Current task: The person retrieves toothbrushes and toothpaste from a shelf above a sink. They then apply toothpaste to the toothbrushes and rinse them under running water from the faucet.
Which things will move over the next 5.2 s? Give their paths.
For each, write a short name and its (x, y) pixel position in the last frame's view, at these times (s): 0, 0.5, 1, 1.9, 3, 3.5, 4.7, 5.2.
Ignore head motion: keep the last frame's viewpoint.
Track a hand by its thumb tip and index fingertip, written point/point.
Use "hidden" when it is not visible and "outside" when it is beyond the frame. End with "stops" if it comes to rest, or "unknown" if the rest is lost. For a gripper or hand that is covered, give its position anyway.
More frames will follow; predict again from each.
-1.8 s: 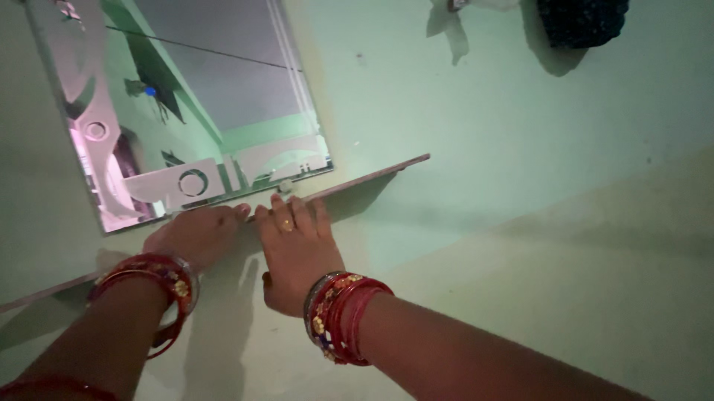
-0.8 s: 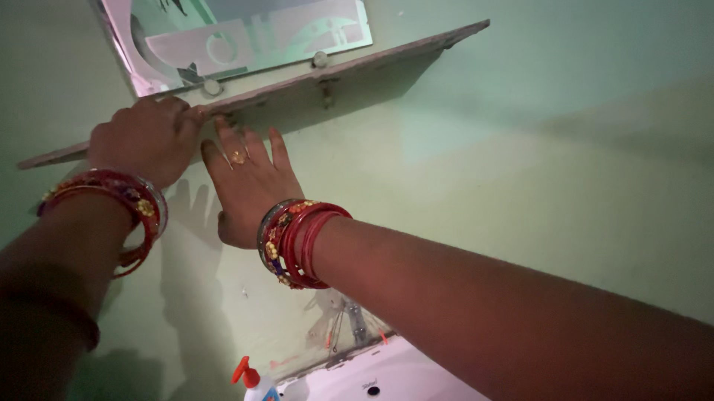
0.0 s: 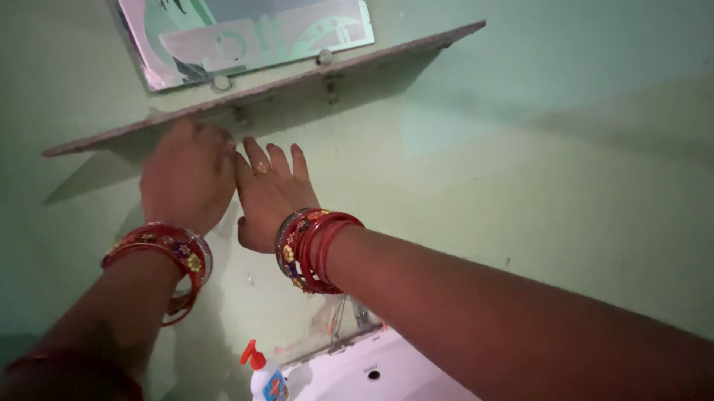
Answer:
white soap bottle with red pump: (267, 379) (267, 379) (267, 379) (299, 393) hidden outside hidden hidden
bunch of metal tongue cleaners: (345, 316) (345, 316) (345, 316) (345, 316) (345, 316) (345, 316) (345, 316) (361, 295)
left hand: (224, 152)/(224, 142) (255, 271)/(251, 261) (277, 350)/(262, 320) (289, 367)/(295, 356) outside outside (355, 318)/(337, 286) (348, 306)/(341, 285)
right hand: (253, 222)/(238, 146) (278, 319)/(270, 267) (303, 399)/(294, 348) outside/(320, 393) outside outside (365, 322)/(370, 302) (365, 319)/(354, 305)

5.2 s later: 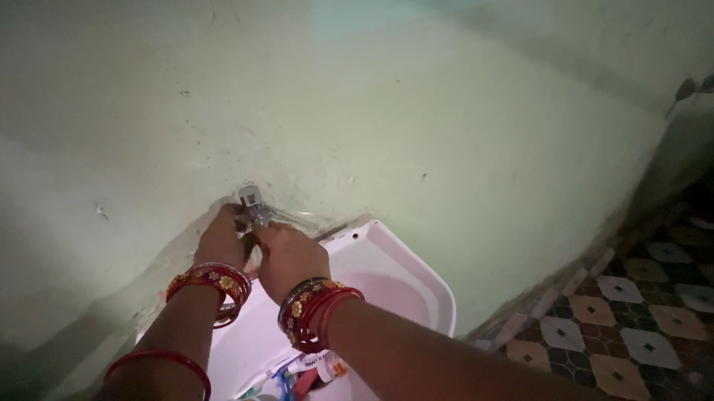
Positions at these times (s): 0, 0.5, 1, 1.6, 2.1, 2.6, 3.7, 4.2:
bunch of metal tongue cleaners: (263, 218) (265, 217) (261, 207) (257, 203) (228, 305) (276, 356) (261, 394) (261, 394)
left hand: (251, 235)/(241, 212) (251, 227)/(242, 220) (240, 206)/(234, 204) (218, 203)/(227, 204) (204, 317)/(214, 318) (263, 354)/(268, 357) (243, 398)/(252, 389) outside
right hand: (271, 247)/(256, 232) (271, 248)/(253, 231) (274, 245)/(254, 231) (261, 272)/(256, 229) (272, 357)/(266, 317) outside/(294, 391) outside outside

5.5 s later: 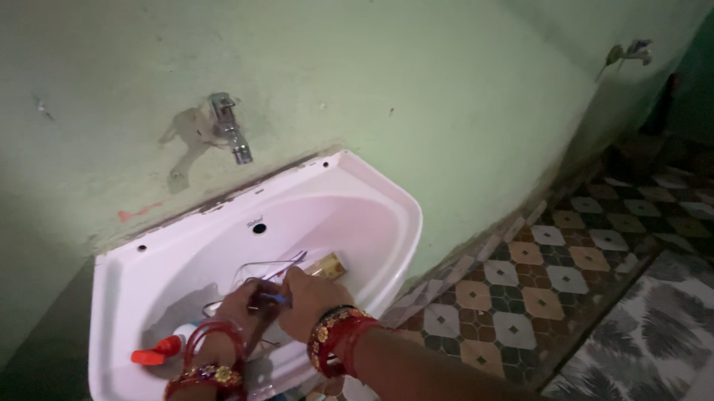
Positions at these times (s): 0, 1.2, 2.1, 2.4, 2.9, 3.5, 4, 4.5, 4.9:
plain blue toothbrush: (278, 299) (293, 214) (288, 228) (287, 225) (295, 226) (290, 231) (277, 243) stops
blue and yellow toothbrush: (306, 306) (306, 306) hidden hidden (274, 279) (253, 239) (298, 250) (274, 272) (278, 261)
left hand: (278, 303)/(279, 293) (275, 339)/(270, 333) (286, 316)/(291, 289) (285, 326)/(284, 305) (308, 305)/(301, 302) (212, 253)/(206, 249) (262, 276)/(253, 258) (268, 276)/(262, 268) (256, 273)/(255, 269)
right hand: (290, 309)/(293, 296) (303, 251)/(314, 261) (304, 251)/(305, 259) (305, 256)/(306, 255) (305, 259)/(309, 245) (301, 255)/(306, 260) (290, 259)/(298, 264) (291, 265)/(300, 262) (292, 265)/(300, 263)

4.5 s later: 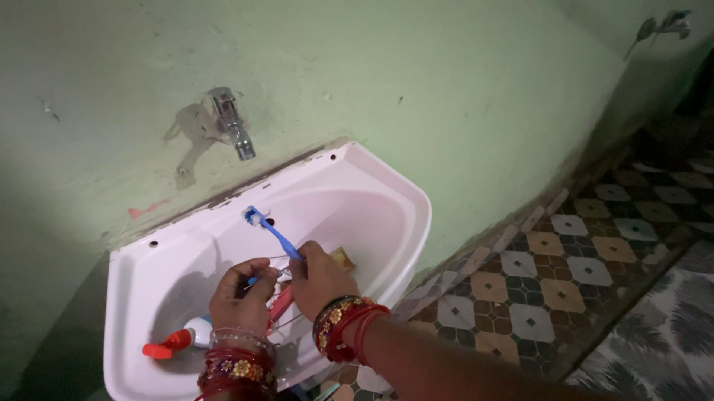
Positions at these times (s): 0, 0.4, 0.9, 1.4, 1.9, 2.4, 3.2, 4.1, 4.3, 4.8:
plain blue toothbrush: (279, 237) (280, 237) (282, 237) (284, 228) (292, 235) (305, 242) (305, 241) (315, 225) (315, 223) (316, 219)
blue and yellow toothbrush: (254, 281) (257, 267) (271, 246) (284, 240) (286, 228) (300, 240) (302, 241) (316, 224) (317, 222) (320, 215)
left hand: (272, 272)/(267, 264) (260, 269)/(259, 264) (269, 289)/(256, 261) (278, 277)/(280, 262) (264, 294)/(261, 278) (296, 284)/(278, 296) (296, 303)/(293, 297) (293, 294)/(302, 290) (296, 287)/(295, 280) (324, 286)/(324, 270)
right hand: (295, 261)/(304, 258) (295, 262)/(304, 259) (297, 265)/(299, 256) (291, 259)/(300, 254) (323, 266)/(326, 253) (338, 267)/(336, 254) (338, 268)/(338, 255) (344, 270)/(341, 244) (345, 270)/(342, 244) (343, 265)/(343, 237)

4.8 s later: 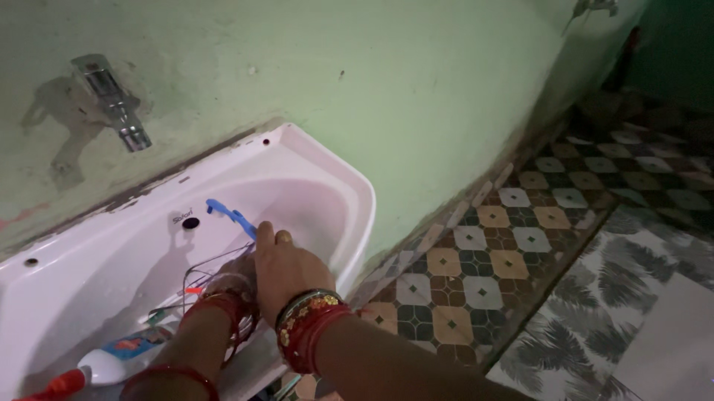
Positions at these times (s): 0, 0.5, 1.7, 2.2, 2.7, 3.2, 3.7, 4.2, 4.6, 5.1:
bunch of metal tongue cleaners: (197, 285) (233, 284) (202, 259) (213, 283) (228, 288) (228, 288) (222, 274) (209, 262) (217, 286) (217, 286)
plain blue toothbrush: (239, 219) (234, 223) (228, 230) (227, 231) (228, 233) (229, 231) (228, 229) (230, 221) stops
blue and yellow toothbrush: (232, 219) (227, 223) (220, 232) (221, 234) (222, 235) (221, 233) (221, 231) (223, 222) stops
left hand: (265, 288)/(264, 270) (247, 289)/(234, 264) (227, 295)/(209, 276) (176, 285)/(175, 267) (215, 311)/(202, 313) (230, 324)/(227, 312) (228, 294)/(221, 297) (176, 265)/(176, 262) (194, 286)/(183, 284) (233, 289)/(219, 312)

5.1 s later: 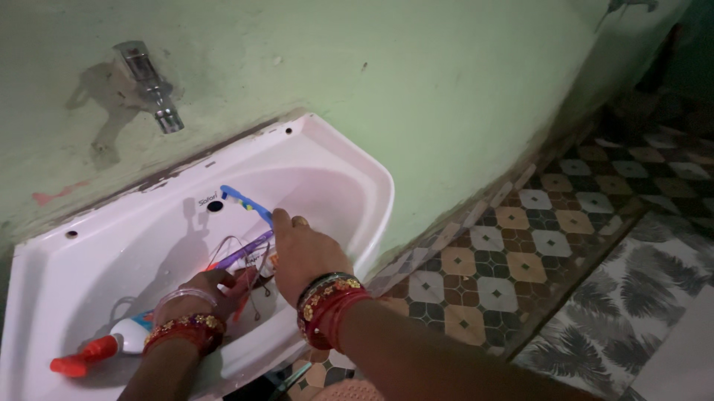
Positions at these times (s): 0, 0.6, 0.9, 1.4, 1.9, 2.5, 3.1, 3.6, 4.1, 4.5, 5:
bunch of metal tongue cleaners: (240, 267) (240, 267) (240, 267) (240, 267) (252, 253) (257, 263) (258, 256) (244, 254) (202, 262) (198, 235) (242, 261)
plain blue toothbrush: (254, 206) (259, 204) (258, 203) (257, 202) (257, 203) (256, 206) (256, 205) (256, 202) (259, 188) (257, 193) (253, 195)
blue and yellow toothbrush: (249, 207) (253, 205) (252, 204) (251, 204) (250, 204) (250, 206) (251, 206) (250, 203) (251, 186) (247, 191) (244, 194)
purple and white toothbrush: (243, 252) (243, 252) (243, 252) (243, 252) (260, 238) (259, 241) (261, 240) (248, 229) (170, 222) (159, 206) (215, 213)
left hand: (255, 271)/(240, 292) (253, 267)/(251, 254) (251, 291)/(247, 283) (252, 269)/(249, 278) (250, 267)/(245, 255) (245, 268)/(239, 242) (249, 275)/(246, 258) (244, 273)/(232, 260) (188, 307)/(172, 309) (186, 227)/(186, 235) (224, 234)/(232, 236)
right hand: (293, 255)/(286, 219) (295, 254)/(292, 218) (297, 253)/(290, 218) (297, 254)/(290, 216) (298, 257)/(290, 221) (291, 263)/(290, 226) (290, 261)/(290, 223) (280, 274)/(287, 218) (293, 252)/(285, 204) (295, 252)/(285, 206) (288, 259)/(284, 212)

